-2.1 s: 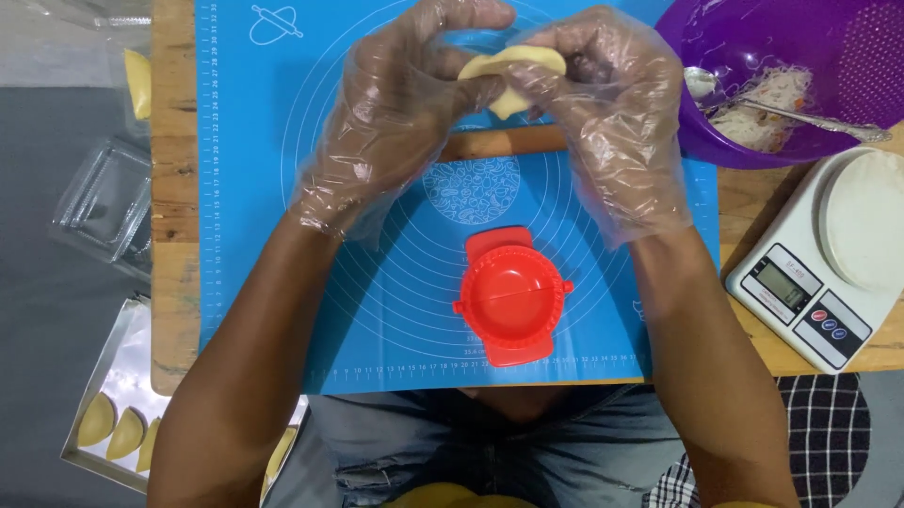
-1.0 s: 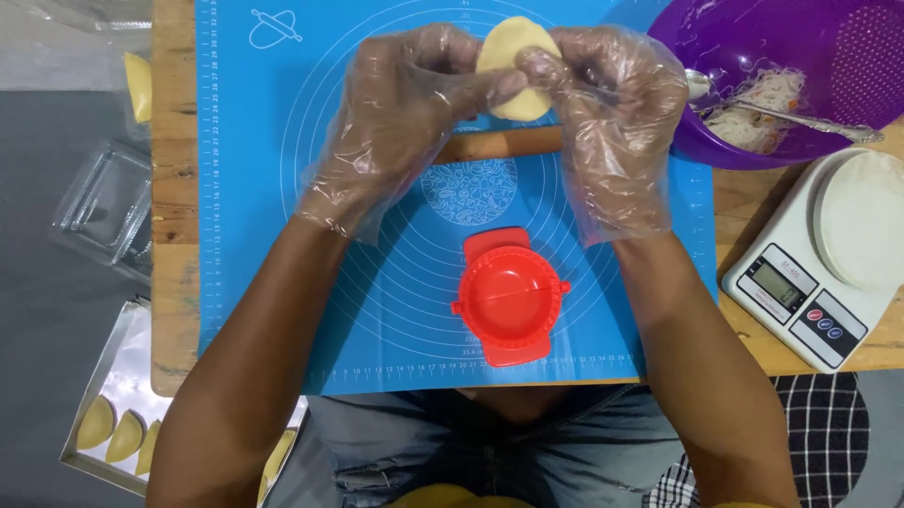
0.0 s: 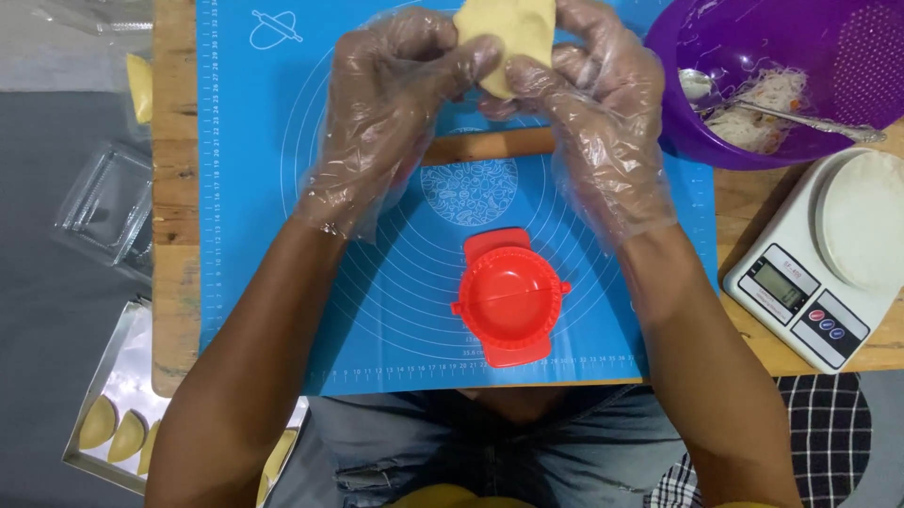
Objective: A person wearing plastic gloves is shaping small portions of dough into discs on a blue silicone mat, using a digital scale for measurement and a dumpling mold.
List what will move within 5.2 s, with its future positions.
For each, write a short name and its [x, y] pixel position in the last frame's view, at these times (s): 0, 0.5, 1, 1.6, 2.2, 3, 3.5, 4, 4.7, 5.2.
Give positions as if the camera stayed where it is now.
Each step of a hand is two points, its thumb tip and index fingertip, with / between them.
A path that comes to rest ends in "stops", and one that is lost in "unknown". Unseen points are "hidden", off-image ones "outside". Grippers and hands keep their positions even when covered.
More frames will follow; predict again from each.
pale yellow dough piece: [506, 40] [514, 58] [488, 70] [501, 70] [493, 78] [506, 74] [518, 67] [495, 87] [493, 93] [495, 79]
left hand: [493, 49]/[476, 83] [482, 28]/[446, 100] [478, 25]/[455, 87] [451, 30]/[458, 90] [496, 52]/[455, 104] [501, 55]/[483, 87] [507, 68]/[497, 76] [493, 48]/[449, 108] [485, 38]/[454, 97] [492, 51]/[485, 90]
right hand: [510, 67]/outside [515, 68]/[525, 67] [512, 81]/[495, 77] [528, 62]/[511, 83] [503, 90]/[504, 77] [541, 54]/[519, 58] [566, 31]/[557, 84] [514, 74]/[514, 74] [515, 71]/[514, 80] [545, 43]/[535, 98]

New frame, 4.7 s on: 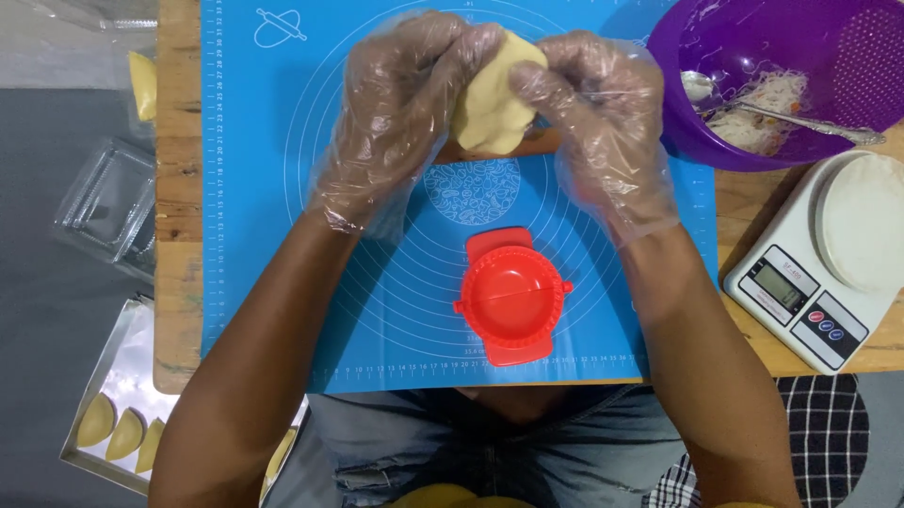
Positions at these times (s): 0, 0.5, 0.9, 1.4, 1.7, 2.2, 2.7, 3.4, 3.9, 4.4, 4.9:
pale yellow dough piece: [497, 90] [500, 76] [494, 66] [482, 59] [500, 70] [504, 66] [501, 66] [508, 63] [507, 72] [516, 59] [496, 68]
left hand: [490, 35]/[458, 95] [498, 48]/[489, 87] [464, 14]/[460, 81] [478, 31]/[479, 51] [486, 33]/[463, 19] [499, 62]/[494, 47] [509, 75]/[502, 48] [496, 49]/[487, 47] [502, 53]/[508, 26] [493, 48]/[492, 1] [493, 41]/[503, 45]
right hand: [519, 69]/[517, 78] [549, 41]/[539, 96] [516, 70]/[526, 99] [504, 72]/[530, 18] [484, 87]/[504, 37] [512, 75]/[503, 58] [492, 94]/[515, 55] [508, 68]/[535, 58] [507, 69]/[526, 40] [501, 76]/[553, 28] [497, 78]/[502, 54]

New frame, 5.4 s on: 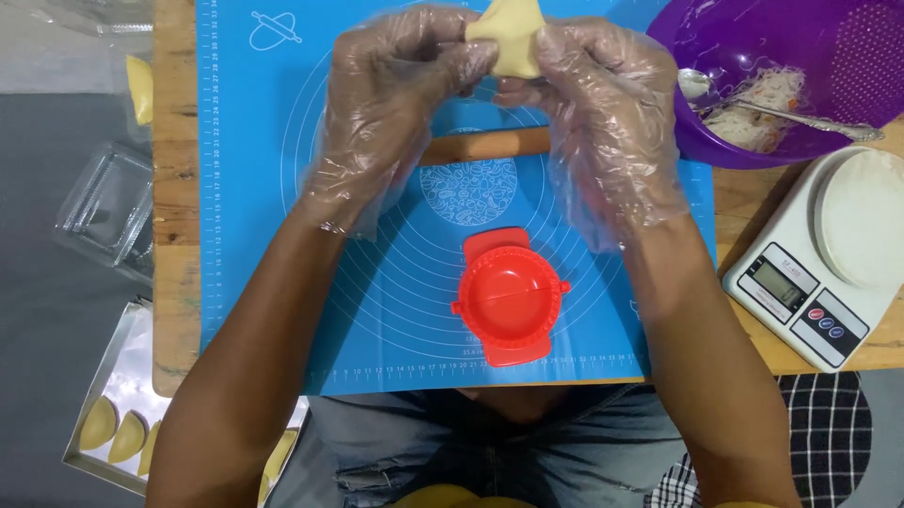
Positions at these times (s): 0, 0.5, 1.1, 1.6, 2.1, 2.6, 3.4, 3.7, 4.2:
pale yellow dough piece: [507, 37] [501, 53] [526, 54] [493, 39] [506, 53] [498, 47] [489, 71] [498, 76] [489, 75]
left hand: [490, 54]/[494, 36] [480, 37]/[471, 83] [510, 56]/[495, 64] [481, 39]/[488, 32] [493, 55]/[485, 12] [490, 45]/[508, 70] [480, 24]/[500, 79] [487, 41]/[525, 82] [485, 39]/[511, 60]
right hand: [537, 40]/[522, 36] [491, 93]/[548, 1] [504, 47]/[538, 34] [492, 69]/[531, 17] [475, 86]/[542, 2] [464, 83]/[517, 9] [478, 87]/[511, 35] [490, 76]/[513, 37] [459, 92]/[502, 31]

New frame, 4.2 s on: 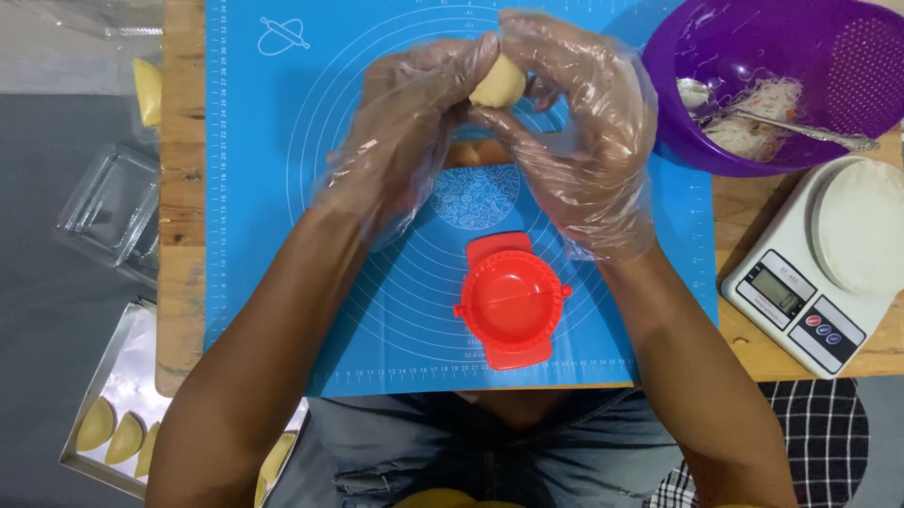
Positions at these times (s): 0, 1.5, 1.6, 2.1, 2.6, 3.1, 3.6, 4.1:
pale yellow dough piece: [497, 80] [500, 72] [492, 67] [504, 66] [503, 80] [498, 63] [529, 69] [514, 79]
left hand: [495, 46]/[518, 66] [485, 44]/[502, 37] [480, 34]/[494, 39] [496, 39]/[527, 43] [494, 36]/[516, 40] [492, 34]/[508, 40] [519, 34]/[551, 39] [503, 35]/[521, 44]
right hand: [467, 97]/[511, 38] [483, 94]/[528, 49] [480, 93]/[518, 40] [489, 87]/[533, 40] [487, 87]/[513, 34] [483, 95]/[525, 25] [502, 84]/[551, 44] [499, 87]/[527, 31]

